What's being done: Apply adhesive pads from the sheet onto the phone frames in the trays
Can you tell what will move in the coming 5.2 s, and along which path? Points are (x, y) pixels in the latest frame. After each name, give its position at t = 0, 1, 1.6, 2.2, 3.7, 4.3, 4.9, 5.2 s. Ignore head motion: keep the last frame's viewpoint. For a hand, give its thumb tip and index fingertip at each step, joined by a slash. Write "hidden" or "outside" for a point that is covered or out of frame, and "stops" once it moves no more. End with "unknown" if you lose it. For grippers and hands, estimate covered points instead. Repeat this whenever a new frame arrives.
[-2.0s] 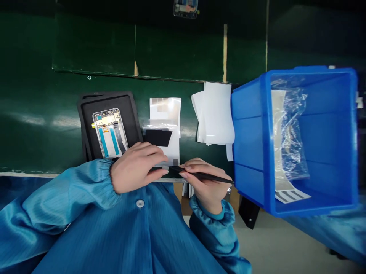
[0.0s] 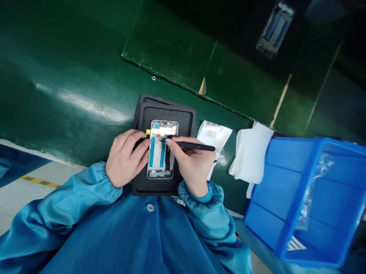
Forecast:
black tweezers: (192, 145) (229, 182) (260, 194) (257, 189) (265, 196) (197, 154) (181, 134) (180, 133)
black tray with phone frame: (162, 149) (161, 150) (81, 109) (89, 112) stops
left hand: (147, 151)/(152, 140) (144, 144)/(139, 127) (60, 96)/(49, 82) (209, 159)/(213, 152) (216, 165)/(213, 156) (153, 160)/(155, 152) (148, 152)/(148, 139) (148, 151)/(148, 138)
right hand: (168, 139)/(172, 139) (200, 167)/(206, 166) (237, 178)/(242, 178) (237, 176)/(244, 175) (237, 175)/(243, 177) (179, 149)/(180, 149) (160, 130)/(163, 131) (160, 129)/(163, 130)

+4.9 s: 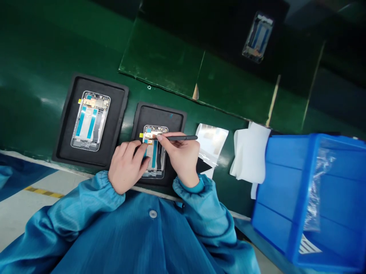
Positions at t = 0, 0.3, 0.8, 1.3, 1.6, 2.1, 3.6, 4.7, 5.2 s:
black tweezers: (177, 138) (177, 137) (177, 137) (176, 142) (218, 169) (251, 191) (243, 211) (265, 223) (239, 204)
black sheet on clear film: (204, 165) (204, 165) (204, 165) (204, 165) (204, 165) (197, 164) (198, 151) stops
small gray adhesive pad: (207, 190) (207, 190) (207, 190) (207, 190) (207, 190) (207, 190) (207, 190) (215, 197) (194, 189)
left hand: (148, 157)/(147, 144) (148, 156)/(147, 143) (148, 157)/(147, 144) (150, 156)/(151, 137) (149, 153)/(150, 137) (194, 164)/(201, 155) (207, 190)/(212, 184) (214, 192)/(219, 187) (201, 189)/(201, 190)
right hand: (158, 135)/(161, 136) (158, 134)/(161, 135) (157, 135)/(160, 136) (161, 138)/(163, 137) (193, 156)/(200, 155) (233, 176)/(237, 177) (224, 201)/(230, 199) (236, 208)/(246, 210) (214, 198)/(221, 195)

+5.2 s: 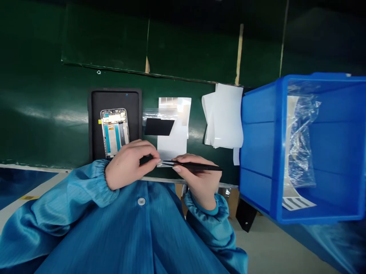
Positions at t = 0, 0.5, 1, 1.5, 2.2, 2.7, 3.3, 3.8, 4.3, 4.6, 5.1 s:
black tweezers: (193, 165) (166, 149) (133, 122) (132, 123) (132, 123) (132, 124) (143, 135) (155, 146) (166, 153) (177, 157) (223, 153)
black tray with phone frame: (116, 131) (116, 131) (116, 131) (116, 131) (116, 131) (116, 131) (116, 131) (116, 131) (116, 131) (115, 137) (28, 121)
small gray adhesive pad: (160, 163) (141, 151) (119, 126) (120, 127) (121, 127) (120, 127) hidden hidden hidden hidden hidden
left hand: (158, 158)/(160, 160) (114, 140)/(117, 135) (104, 137)/(104, 128) (104, 136)/(105, 128) (103, 136)/(105, 128) (107, 138)/(112, 127) (109, 141)/(116, 133) (104, 140)/(111, 131) (104, 140)/(114, 128) (96, 137)/(94, 125) (7, 113)/outside
right hand: (171, 165)/(178, 160) (147, 147)/(152, 145) (116, 123)/(120, 122) (116, 123)/(120, 123) (117, 124)/(121, 123) (116, 124)/(121, 123) (126, 132)/(131, 131) (138, 143)/(141, 140) (147, 149)/(150, 147) (157, 152)/(160, 150) (205, 146)/(205, 143)

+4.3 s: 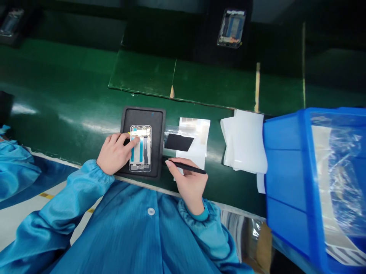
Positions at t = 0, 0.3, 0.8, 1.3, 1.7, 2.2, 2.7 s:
black tweezers: (186, 167) (197, 173) (245, 176) (242, 160) (239, 160) (240, 161) (242, 160)
black tray with phone frame: (141, 145) (141, 146) (87, 126) (91, 112) stops
stacked black trays with phone frame: (231, 28) (231, 28) (231, 28) (231, 28) (231, 28) (240, 15) (217, 24)
left hand: (129, 148)/(139, 138) (123, 144)/(124, 134) (67, 118)/(65, 107) (179, 87)/(177, 77) (221, 70)/(222, 57) (217, 67)/(217, 55) (180, 71)/(180, 60)
right hand: (168, 161)/(170, 159) (177, 165)/(180, 163) (225, 166)/(225, 163) (235, 153)/(227, 151) stops

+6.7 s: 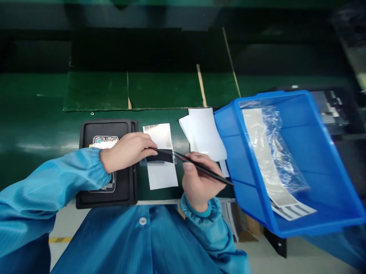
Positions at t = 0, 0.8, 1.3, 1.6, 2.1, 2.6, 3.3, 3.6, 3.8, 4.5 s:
black tweezers: (203, 168) (186, 161) (190, 157) (191, 156) (136, 147) (130, 145) (130, 146) (130, 148) (149, 149) (184, 137)
stacked black trays with phone frame: (106, 162) (106, 162) (106, 162) (109, 162) (122, 165) stops
black sheet on clear film: (161, 155) (162, 150) (162, 147) (159, 155) stops
left hand: (158, 151)/(157, 149) (156, 149)/(153, 151) (155, 148)/(153, 142) (89, 149)/(84, 139) (102, 173)/(94, 157) (107, 164)/(102, 149) (108, 164)/(104, 149) (109, 166)/(112, 151) (108, 169)/(115, 153) (159, 133)/(163, 133)
right hand: (185, 159)/(190, 157) (167, 155)/(170, 152) (170, 150)/(174, 150) (171, 151)/(178, 150) (118, 149)/(121, 148) (115, 147)/(117, 146) (115, 147)/(118, 147) (115, 149)/(117, 147) (130, 148)/(133, 144) (170, 136)/(172, 133)

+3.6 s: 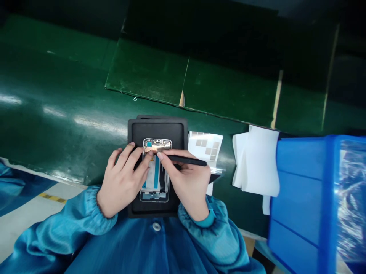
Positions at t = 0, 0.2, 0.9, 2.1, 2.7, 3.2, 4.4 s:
black tweezers: (182, 159) (220, 175) (242, 160) (278, 175) (224, 178) (203, 171) (185, 166)
small gray adhesive pad: hidden hidden hidden hidden (171, 164) (162, 163) (155, 158)
left hand: (144, 169)/(152, 153) (143, 172)/(156, 156) (208, 145)/(208, 145) (218, 144)/(228, 142) (168, 162)/(168, 165) (155, 161)/(157, 162) (136, 166)/(140, 155)
right hand: (161, 154)/(163, 152) (186, 161)/(192, 158) (223, 153)/(224, 150) (246, 161)/(253, 161) (194, 169)/(202, 166) (176, 164)/(181, 163) (162, 159)/(164, 158)

